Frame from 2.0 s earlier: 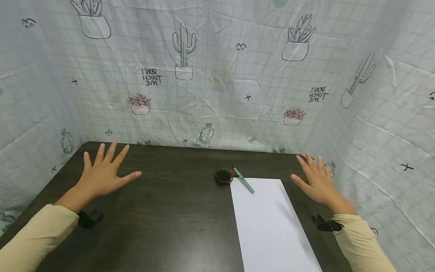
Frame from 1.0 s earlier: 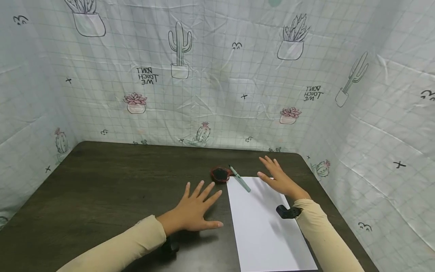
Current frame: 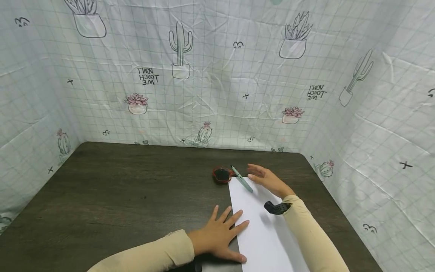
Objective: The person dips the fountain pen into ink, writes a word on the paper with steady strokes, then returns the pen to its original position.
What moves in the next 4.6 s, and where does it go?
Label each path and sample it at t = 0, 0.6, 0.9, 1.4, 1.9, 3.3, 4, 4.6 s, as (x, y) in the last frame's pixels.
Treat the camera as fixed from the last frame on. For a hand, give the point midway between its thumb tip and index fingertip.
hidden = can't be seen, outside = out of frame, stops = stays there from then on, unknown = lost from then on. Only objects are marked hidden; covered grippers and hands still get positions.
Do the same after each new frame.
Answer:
pale green fountain pen: (243, 180) (243, 180) (243, 180) (241, 180) (244, 178) (244, 177) (253, 167) (255, 167)
right hand: (255, 170) (251, 171) (247, 173) (245, 175) (248, 171) (249, 166) (252, 164) (250, 168)

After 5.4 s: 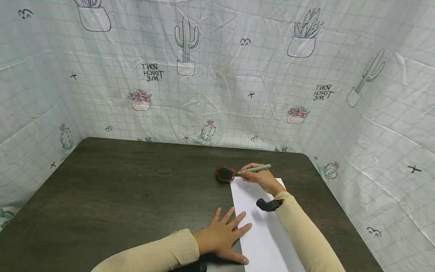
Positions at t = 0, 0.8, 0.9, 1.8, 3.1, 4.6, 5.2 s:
pale green fountain pen: (254, 169) (240, 168) (240, 168) (242, 168) (238, 169) (240, 167) (265, 169)
right hand: (248, 171) (237, 172) (238, 171) (240, 172) (235, 172) (237, 169) (257, 169)

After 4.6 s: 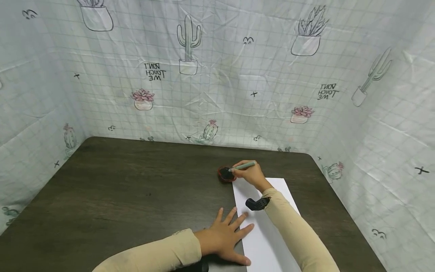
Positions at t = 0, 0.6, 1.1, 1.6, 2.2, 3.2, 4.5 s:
pale green fountain pen: (243, 167) (268, 168) (287, 187) (281, 193) (276, 192) stops
right hand: (239, 169) (260, 169) (278, 186) (274, 196) (269, 197) (269, 199) (272, 199)

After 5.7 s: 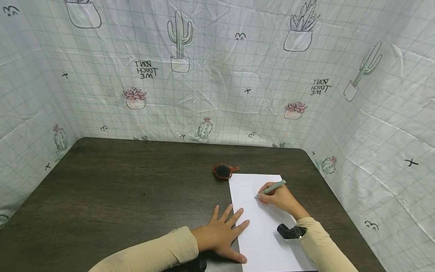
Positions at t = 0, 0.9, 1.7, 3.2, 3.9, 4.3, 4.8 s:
pale green fountain pen: (271, 189) (280, 189) (282, 189) (274, 182) (275, 190) (276, 193) (278, 200)
right hand: (265, 194) (273, 194) (276, 193) (271, 186) (272, 190) (273, 194) (274, 200)

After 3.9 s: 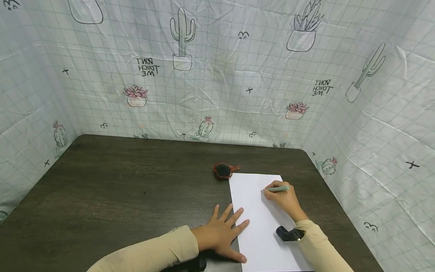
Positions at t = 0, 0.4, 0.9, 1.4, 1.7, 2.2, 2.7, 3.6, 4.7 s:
pale green fountain pen: (275, 190) (277, 193) (279, 200) (278, 209) (277, 215) (283, 202) (275, 193) (271, 191) (284, 191)
right hand: (273, 190) (273, 194) (275, 200) (274, 209) (272, 213) (275, 202) (269, 195) (266, 195) (279, 194)

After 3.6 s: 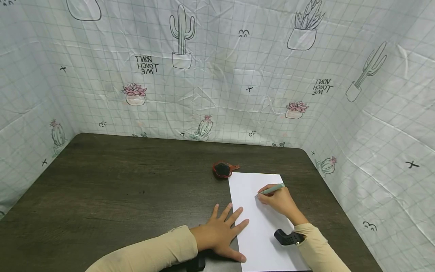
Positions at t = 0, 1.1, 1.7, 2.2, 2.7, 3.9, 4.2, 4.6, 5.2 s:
pale green fountain pen: (271, 190) (284, 190) (285, 191) (283, 191) (276, 190) (284, 189) (277, 185) (276, 186) (276, 194)
right hand: (265, 194) (279, 193) (280, 194) (278, 193) (272, 194) (278, 191) (273, 188) (273, 189) (273, 194)

